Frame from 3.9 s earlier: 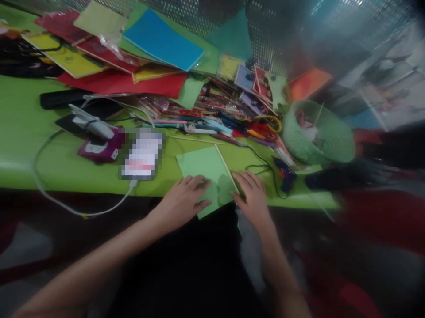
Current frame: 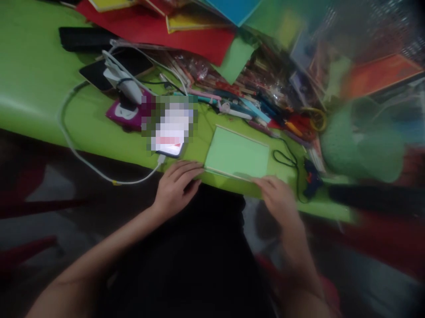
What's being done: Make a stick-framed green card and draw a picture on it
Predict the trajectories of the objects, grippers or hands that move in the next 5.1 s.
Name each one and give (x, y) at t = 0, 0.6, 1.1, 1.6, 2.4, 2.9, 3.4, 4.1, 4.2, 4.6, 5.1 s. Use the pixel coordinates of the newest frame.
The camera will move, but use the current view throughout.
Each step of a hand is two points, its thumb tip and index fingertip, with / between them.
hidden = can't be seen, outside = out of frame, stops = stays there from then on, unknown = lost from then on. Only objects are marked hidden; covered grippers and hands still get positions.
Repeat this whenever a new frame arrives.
thin wooden stick: (231, 176) (233, 176) (239, 175) (241, 178) (233, 200) (221, 203) (212, 193) stops
blue hot glue gun: (311, 177) (311, 177) (313, 175) (312, 176) (329, 196) (255, 182) (244, 181) (242, 181) stops
left hand: (198, 179)/(206, 172) (200, 173)/(207, 168) (210, 172)/(209, 170) (209, 169)/(205, 169) (203, 186)/(203, 188) (200, 190)/(200, 191) (195, 186)/(195, 187) stops
right hand: (261, 187)/(250, 180) (257, 186)/(245, 180) (313, 186)/(315, 182) (310, 184)/(322, 181) (304, 203)/(301, 195) (244, 189)/(246, 183) (235, 189)/(237, 185) (233, 189)/(237, 186) (232, 189)/(237, 186) (233, 189)/(239, 188) (232, 189)/(236, 186)

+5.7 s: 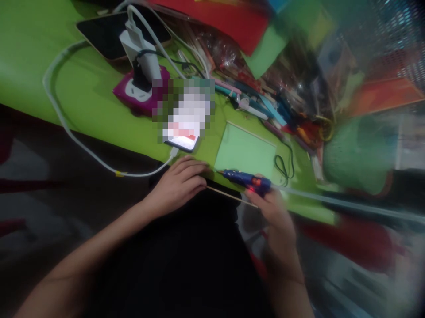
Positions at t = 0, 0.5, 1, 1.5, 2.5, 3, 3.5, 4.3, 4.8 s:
blue hot glue gun: (248, 181) (253, 183) (255, 184) (258, 186) (263, 188) (274, 186) (269, 188) (267, 187) (261, 184)
left hand: (205, 184)/(204, 185) (204, 183)/(204, 184) (207, 182)/(205, 184) (207, 180)/(205, 183) (206, 180)/(206, 183) (210, 180)/(210, 183) stops
right hand: (244, 190)/(248, 188) (248, 191)/(253, 191) (251, 193)/(252, 190) (254, 194)/(255, 191) (258, 196)/(261, 195) (268, 194)/(268, 189) (264, 195)/(263, 190) (263, 195)/(264, 193) unknown

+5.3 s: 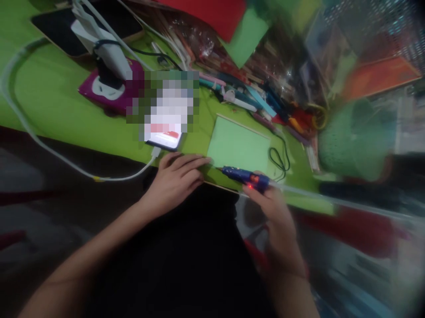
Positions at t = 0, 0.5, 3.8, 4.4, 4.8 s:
blue hot glue gun: (246, 178) (237, 174) (272, 187) stops
right hand: (243, 186)/(247, 186) (233, 183)/(239, 183) (268, 192)/(267, 191) unknown

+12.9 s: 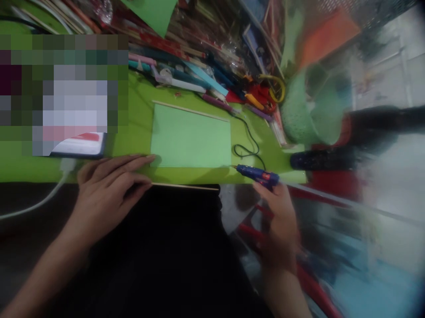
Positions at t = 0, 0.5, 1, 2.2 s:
blue hot glue gun: hidden (255, 176) (256, 176) (281, 146)

